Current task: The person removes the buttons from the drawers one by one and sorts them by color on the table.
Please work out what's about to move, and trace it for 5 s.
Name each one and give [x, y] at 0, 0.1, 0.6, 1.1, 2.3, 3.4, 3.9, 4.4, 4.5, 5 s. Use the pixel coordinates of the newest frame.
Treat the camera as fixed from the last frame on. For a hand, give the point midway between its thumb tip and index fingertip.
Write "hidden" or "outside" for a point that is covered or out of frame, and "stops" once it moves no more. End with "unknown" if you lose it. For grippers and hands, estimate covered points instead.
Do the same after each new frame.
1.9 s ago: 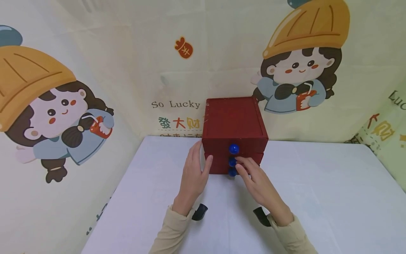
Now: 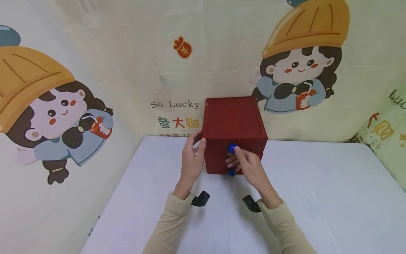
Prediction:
right hand: [232, 153] [231, 153] [228, 151] [227, 150] [226, 149] [227, 156] [227, 158] [227, 161] stops

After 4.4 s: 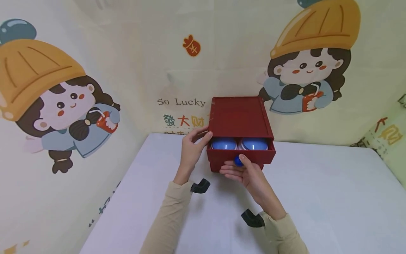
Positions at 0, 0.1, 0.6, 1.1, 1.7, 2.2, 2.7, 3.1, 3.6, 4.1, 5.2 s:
red drawer with blue knob: [241, 151] [241, 151] [241, 151] [240, 152] [241, 154] [241, 155] [241, 156] [242, 159] [242, 160] [242, 161] [242, 164]
right hand: [233, 160] [233, 160] [233, 161] [232, 162] [233, 165] [234, 167] [234, 170] [234, 174] [234, 178] [234, 181] [234, 188]

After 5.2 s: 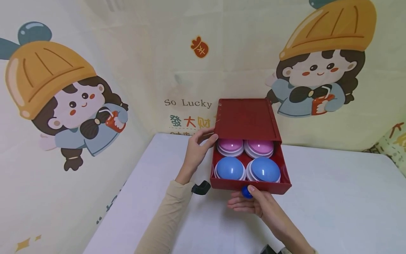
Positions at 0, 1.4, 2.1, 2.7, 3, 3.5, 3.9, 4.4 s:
right hand: [239, 191] [239, 199] [239, 202] [239, 204] [239, 207] stops

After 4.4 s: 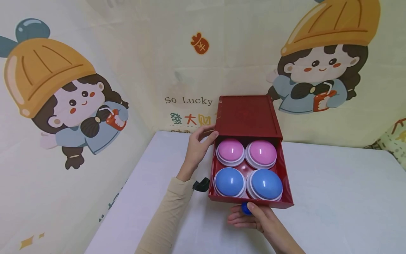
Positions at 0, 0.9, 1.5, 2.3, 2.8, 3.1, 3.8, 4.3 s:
right hand: [239, 207] [241, 208] [251, 209] [260, 219] [260, 217] [259, 211] [263, 199] [262, 191]

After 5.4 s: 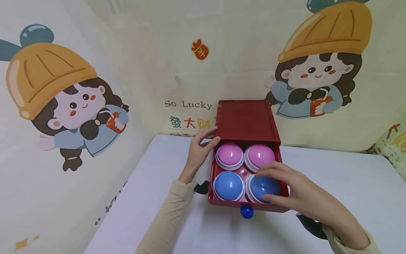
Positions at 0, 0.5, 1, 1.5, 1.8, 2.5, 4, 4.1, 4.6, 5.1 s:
blue dome button with white base: [263, 188] [263, 188] [263, 188] [263, 187] [263, 187] [263, 187] [262, 183] [263, 182] [264, 177] [271, 174]
right hand: [259, 191] [260, 191] [259, 194] [260, 193] [260, 194] [259, 193] [260, 190] [260, 189] [262, 186] [270, 186]

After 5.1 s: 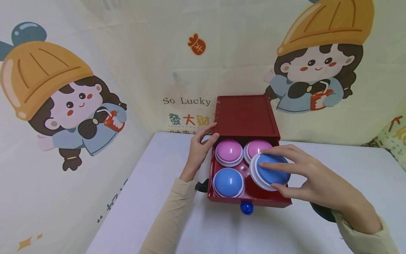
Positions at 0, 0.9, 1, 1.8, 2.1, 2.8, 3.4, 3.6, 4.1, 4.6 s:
blue dome button with white base: [270, 170] [287, 164] [289, 163] [300, 159] [301, 158] [305, 158] [303, 160] [301, 160] [298, 162] [296, 163]
right hand: [269, 183] [287, 174] [288, 174] [299, 167] [300, 165] [301, 164] [299, 164] [297, 164] [294, 164] [291, 166]

